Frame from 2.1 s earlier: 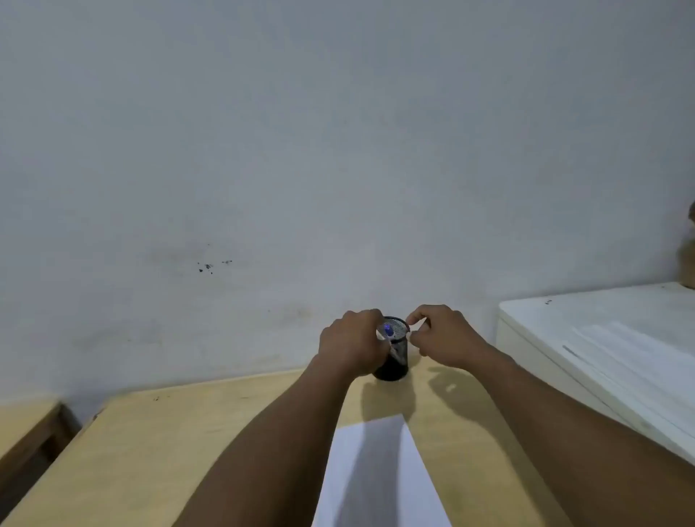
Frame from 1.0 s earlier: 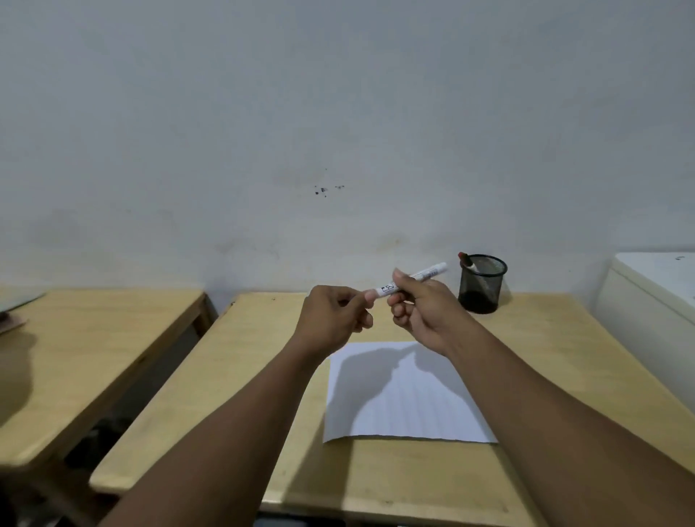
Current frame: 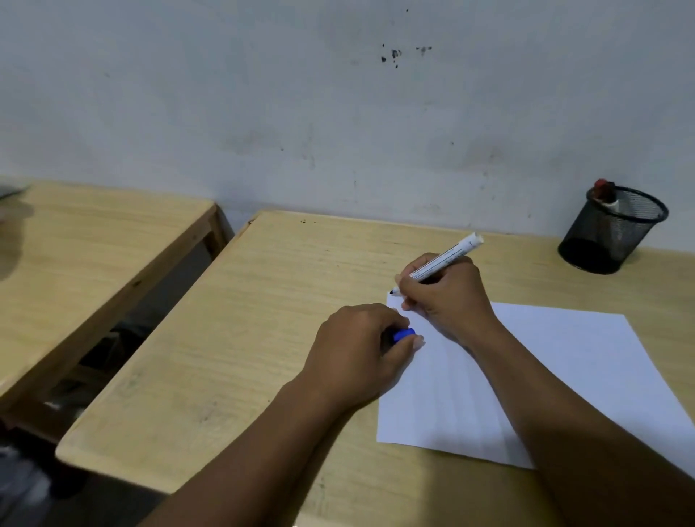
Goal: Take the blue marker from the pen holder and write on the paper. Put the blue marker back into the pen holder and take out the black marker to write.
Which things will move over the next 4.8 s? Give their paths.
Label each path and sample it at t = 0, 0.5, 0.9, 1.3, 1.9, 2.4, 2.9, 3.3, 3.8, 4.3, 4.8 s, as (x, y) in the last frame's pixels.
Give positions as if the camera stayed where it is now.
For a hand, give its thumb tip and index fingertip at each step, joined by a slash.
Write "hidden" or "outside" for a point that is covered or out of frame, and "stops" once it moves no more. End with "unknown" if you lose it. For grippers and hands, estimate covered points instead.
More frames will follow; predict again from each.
blue marker: (438, 264) (433, 262) (483, 243) (597, 216) (663, 207) (639, 170) (617, 212) (618, 219) stops
black marker: (612, 215) (612, 215) (612, 215) (612, 215) (612, 215) (612, 215) (609, 191) (606, 167) (601, 130) (453, 229) (449, 259)
blue marker cap: (403, 336) (404, 337) (399, 330) (482, 225) (596, 210) (617, 147) (610, 192) stops
black marker cap: (609, 193) (609, 193) (609, 193) (609, 193) (609, 193) (609, 193) (605, 168) (601, 142) (595, 101) (400, 250) (397, 331)
left hand: (423, 332)/(408, 333) (420, 335)/(406, 333) (414, 326)/(404, 334) (493, 236)/(485, 231) (601, 222)/(586, 222) (630, 154)/(614, 158) (599, 200)/(609, 186) (599, 184)/(599, 185) (593, 85)/(582, 97) (395, 246)/(395, 262) (393, 331)/(393, 338)
right hand: (400, 283)/(402, 284) (396, 282)/(399, 284) (439, 238)/(439, 246) (570, 211)/(561, 223) (625, 197)/(639, 213) outside/(694, 219) (687, 201)/(671, 207) (690, 197)/(671, 201) (609, 117)/(582, 184) (431, 211)/(435, 234) (411, 274)/(413, 275)

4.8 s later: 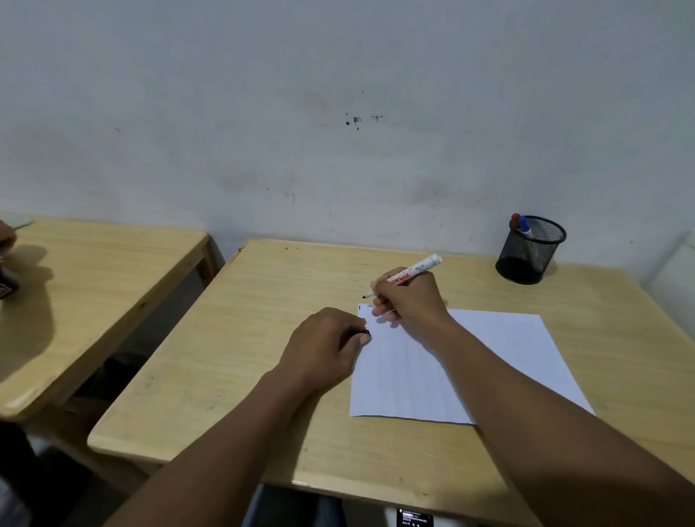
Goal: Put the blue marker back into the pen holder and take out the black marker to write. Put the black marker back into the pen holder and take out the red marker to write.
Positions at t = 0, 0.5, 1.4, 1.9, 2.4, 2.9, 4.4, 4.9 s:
black marker: (405, 275) (398, 283) (498, 227) (539, 226) (539, 203) (530, 241) stops
red marker: (519, 234) (519, 234) hidden hidden hidden hidden (418, 247) (402, 282)
black marker cap: (365, 332) (364, 330) (422, 237) (486, 235) hidden hidden (520, 221) (520, 221)
red marker cap: (515, 221) (515, 221) (515, 221) (515, 221) (515, 221) hidden (338, 291) (366, 330)
left hand: (361, 333)/(363, 339) (364, 330)/(367, 331) (423, 241)/(417, 240) (484, 234)/(480, 238) (524, 192)/(516, 199) (538, 209)/(530, 195) (333, 283)/(331, 300) (360, 322)/(354, 335)
right hand: (375, 287)/(377, 289) (370, 294)/(375, 297) (479, 224)/(477, 233) (520, 222)/(523, 231) (550, 199)/(553, 228) (571, 217)/(571, 228) (398, 251)/(396, 256) (377, 293)/(378, 298)

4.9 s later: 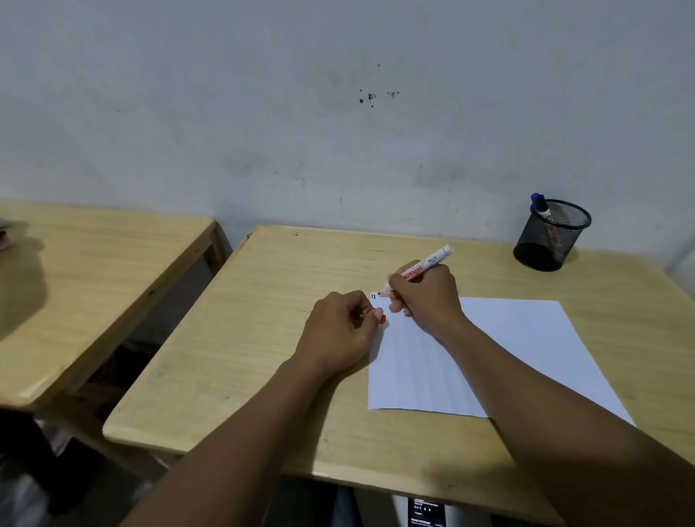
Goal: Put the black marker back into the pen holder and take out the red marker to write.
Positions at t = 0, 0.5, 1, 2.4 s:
red marker: (417, 269) (413, 270) (474, 234) (587, 175)
red marker cap: (382, 318) (383, 321) (379, 277) hidden
left hand: (376, 310)/(370, 323) (377, 310)/(370, 324) (372, 272)/(375, 286) (570, 149)/(550, 160)
right hand: (393, 280)/(393, 286) (388, 280)/(391, 286) (441, 232)/(441, 243) (611, 190)/(618, 213)

